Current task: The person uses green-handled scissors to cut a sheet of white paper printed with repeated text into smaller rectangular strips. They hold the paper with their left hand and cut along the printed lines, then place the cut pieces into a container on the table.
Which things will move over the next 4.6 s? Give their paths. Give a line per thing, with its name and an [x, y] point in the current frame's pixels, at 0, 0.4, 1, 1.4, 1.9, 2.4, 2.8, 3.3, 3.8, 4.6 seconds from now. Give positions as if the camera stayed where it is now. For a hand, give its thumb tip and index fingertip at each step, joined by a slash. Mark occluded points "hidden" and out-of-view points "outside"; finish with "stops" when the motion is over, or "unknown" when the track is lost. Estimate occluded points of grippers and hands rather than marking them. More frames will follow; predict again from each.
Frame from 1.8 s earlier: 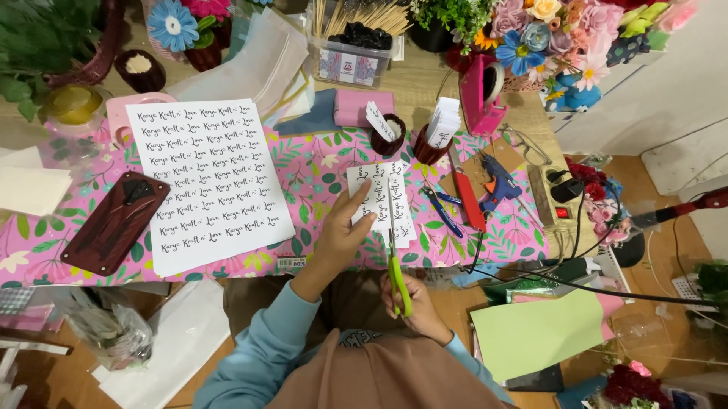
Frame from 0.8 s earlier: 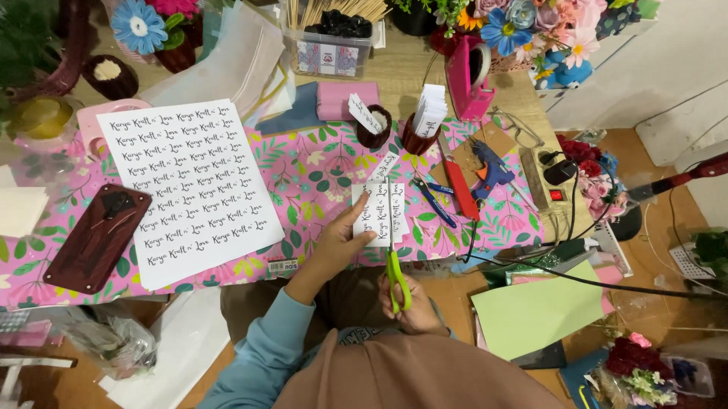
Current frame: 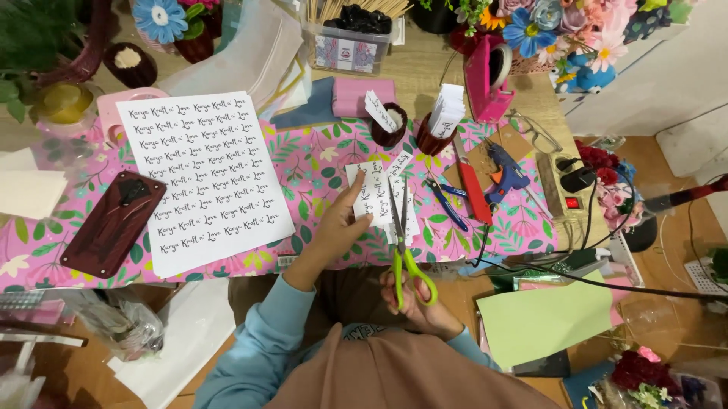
green-handled scissors: [403, 247] [392, 254] [396, 259] [403, 256] [406, 251] [412, 240] [428, 239] [366, 240] [319, 189] [314, 195]
small printed paper strips: [372, 192] [380, 192] [383, 195] [395, 206] [398, 214] [390, 209] stops
left hand: [370, 219]/[362, 171] [380, 218]/[374, 168] [382, 219]/[370, 166] [396, 233]/[386, 180] [400, 239]/[393, 187] [394, 225]/[381, 183] [398, 222]/[384, 179] [367, 249]/[367, 223] [320, 197]/[314, 180] [384, 250]/[385, 228]
right hand: [420, 275]/[388, 280] [404, 291]/[380, 287] [399, 291]/[389, 291] [408, 289]/[394, 294] [409, 276]/[396, 284] [446, 254]/[416, 273] [457, 261]/[424, 274] [379, 288]/[372, 272] [395, 176]/[375, 161] [406, 181]/[409, 168]

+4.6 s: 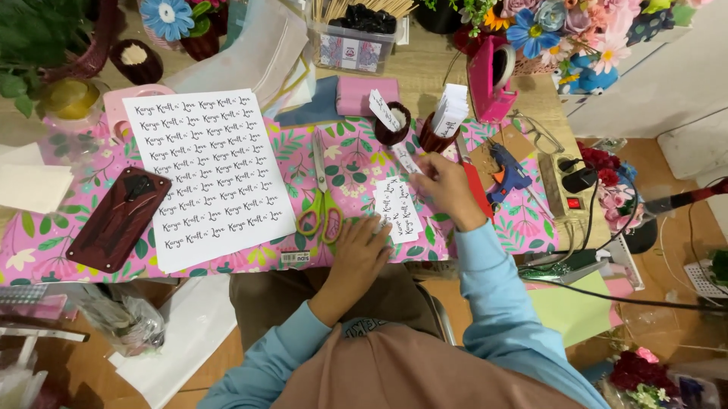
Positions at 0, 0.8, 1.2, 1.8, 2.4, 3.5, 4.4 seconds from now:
small printed paper strips: [397, 210] [392, 204] [388, 202] [376, 208] [391, 216] [405, 227] [409, 209]
left hand: [391, 248]/[392, 226] [401, 260]/[396, 231] [401, 263]/[400, 233] [387, 245]/[380, 225] [375, 227]/[384, 193] [385, 228]/[380, 196] [407, 219]/[402, 201]
right hand: [413, 180]/[416, 167] [397, 215]/[407, 199] [391, 218]/[401, 197] [392, 219]/[386, 206] [390, 230]/[391, 199] [406, 232]/[407, 220] [410, 217]/[414, 202]

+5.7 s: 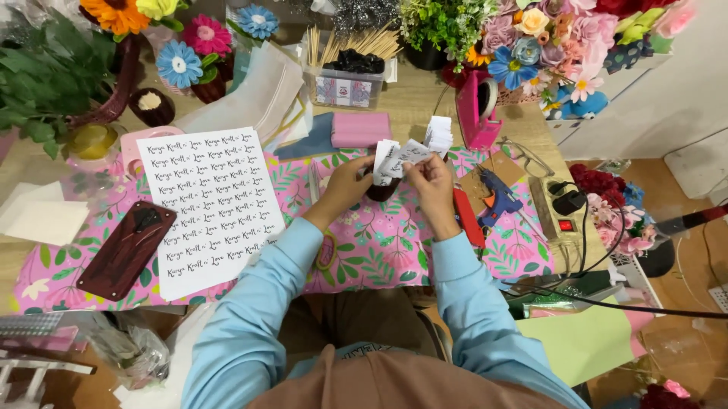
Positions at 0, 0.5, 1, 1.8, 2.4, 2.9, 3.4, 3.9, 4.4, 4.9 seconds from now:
green-handled scissors: [317, 191] [317, 191] [317, 191] [317, 191] [316, 218] [335, 199] [335, 199] [335, 199] [335, 199] [349, 206]
small printed paper strips: [407, 157] [389, 163] [390, 159] [401, 144] stops
white sheet with printed text: [212, 209] [212, 209] [212, 209] [212, 209] [212, 209] [209, 204] [211, 203] [213, 202] [216, 202] [202, 195]
dark red ribbed cup: [382, 186] [383, 189] [386, 190] [395, 166] stops
left hand: [374, 177]/[382, 155] [379, 176]/[382, 159] [379, 173]/[384, 146] [292, 249]/[286, 227] [251, 276]/[249, 258] [237, 272]/[242, 267] [239, 269]/[245, 252] [241, 265]/[239, 252] [244, 256]/[240, 256] [200, 240]/[205, 234]
right hand: [402, 164]/[410, 165] [387, 180]/[393, 168] [383, 173]/[401, 142] [373, 193]/[413, 144] [320, 260]/[313, 248] [329, 248]/[324, 235] [327, 249]/[325, 236] [345, 231]/[350, 225] [342, 229]/[362, 222] [355, 228]/[372, 219]

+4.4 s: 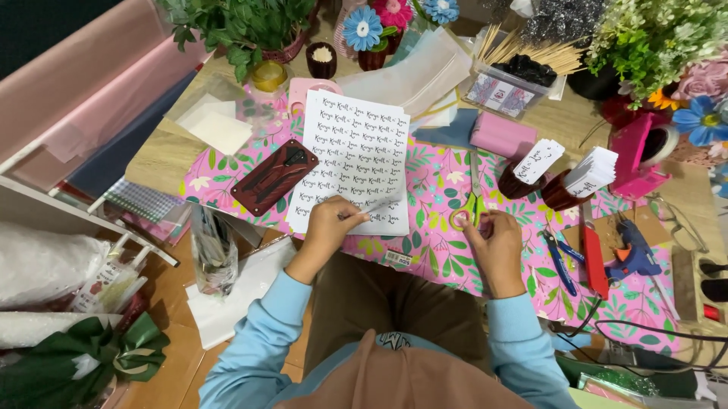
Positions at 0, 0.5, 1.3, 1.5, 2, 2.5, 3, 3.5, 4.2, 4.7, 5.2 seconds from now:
green-handled scissors: [474, 193] [476, 205] [496, 225] [496, 224] [537, 221] [547, 291] [533, 318] [537, 325] [498, 324] [481, 320] [476, 319]
white sheet with printed text: [354, 159] [355, 149] [355, 145] [372, 127] [438, 181] [458, 206] [458, 206] [460, 206] [465, 214] [460, 216] [459, 217]
left hand: [367, 216]/[362, 214] [351, 187]/[355, 184] [363, 194]/[368, 186] [369, 194]/[374, 184] [459, 255]/[469, 255] [443, 295]/[437, 307] [400, 252]/[385, 237] [455, 261]/[459, 265] [468, 278]/[462, 266] [462, 281]/[460, 276] [464, 283]/[458, 276]
right hand: [460, 224]/[481, 224] [467, 227]/[484, 225] [502, 255]/[518, 246] [504, 253]/[520, 245] [526, 252]/[536, 249] [531, 323]/[525, 323] [532, 351]/[506, 340] [540, 367]/[507, 351] [499, 360]/[468, 362] [477, 351]/[454, 356] [465, 348]/[449, 354]

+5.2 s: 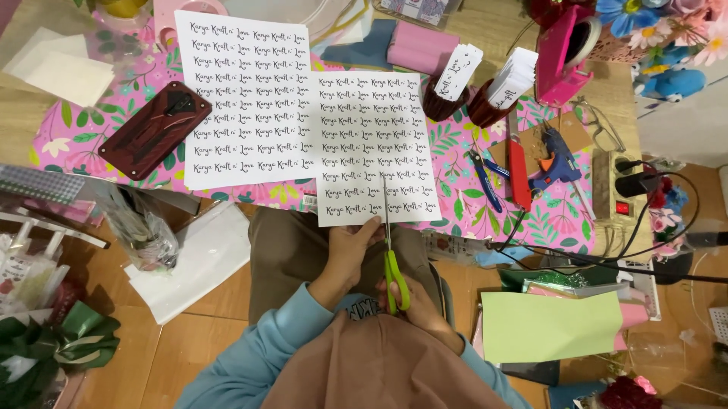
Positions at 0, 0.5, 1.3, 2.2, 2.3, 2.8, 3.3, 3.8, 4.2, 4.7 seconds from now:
green-handled scissors: [389, 252] [390, 252] [392, 251] [390, 251] [390, 251] [390, 244] [392, 241] [392, 234] [391, 232] [392, 224]
white sheet with printed text: [373, 148] [374, 149] [378, 157] [377, 169] [377, 168] [381, 173] [378, 173] [379, 177] stops
left hand: [380, 217]/[375, 210] [382, 220]/[375, 212] [386, 231]/[377, 226] [388, 242]/[378, 231] [387, 242]/[378, 234] [382, 240]/[376, 236] [381, 239]/[370, 235] [380, 242]/[370, 239] [372, 247]/[366, 238] [372, 248]/[366, 244]
right hand: [387, 281]/[376, 289] [387, 283]/[379, 292] [388, 277]/[379, 290] [384, 272]/[374, 286] [384, 271]/[374, 286] [391, 262]/[376, 280] [390, 260]/[376, 278] [392, 251]/[379, 271] [390, 250]/[381, 269] [390, 241]/[388, 254]

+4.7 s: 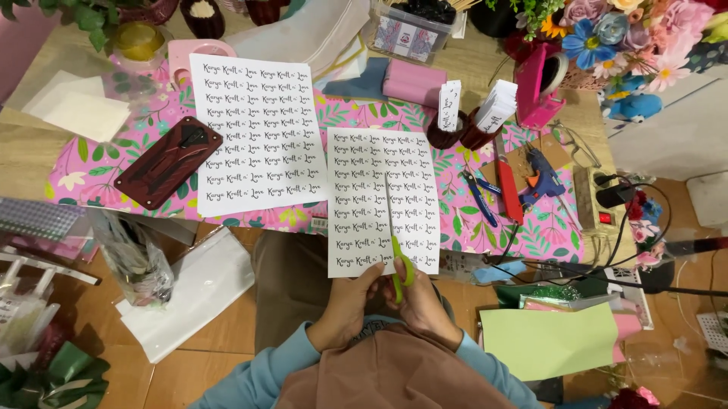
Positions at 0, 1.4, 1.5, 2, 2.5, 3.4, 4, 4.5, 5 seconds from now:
green-handled scissors: [396, 241] [396, 226] [396, 224] [396, 217] [398, 210] [397, 192] [398, 185] [414, 213] [434, 225]
white sheet with printed text: [382, 200] [383, 203] [383, 204] [382, 205] [383, 207] [377, 207] [374, 203] [389, 193] [407, 195]
left hand: [379, 264]/[373, 261] [381, 267]/[375, 253] [382, 269]/[375, 255] [382, 271]/[376, 259] [382, 273]/[375, 259] [380, 275]/[374, 261] [376, 275]/[373, 262] [369, 186]/[370, 115] [395, 171]/[428, 143]
right hand: [396, 257]/[394, 270] [397, 238]/[386, 250] [397, 236]/[383, 240] [395, 231]/[385, 239] [398, 220]/[384, 231] [402, 204]/[396, 213] [403, 200]/[396, 217] [427, 242]/[423, 249] [457, 259]/[444, 264]

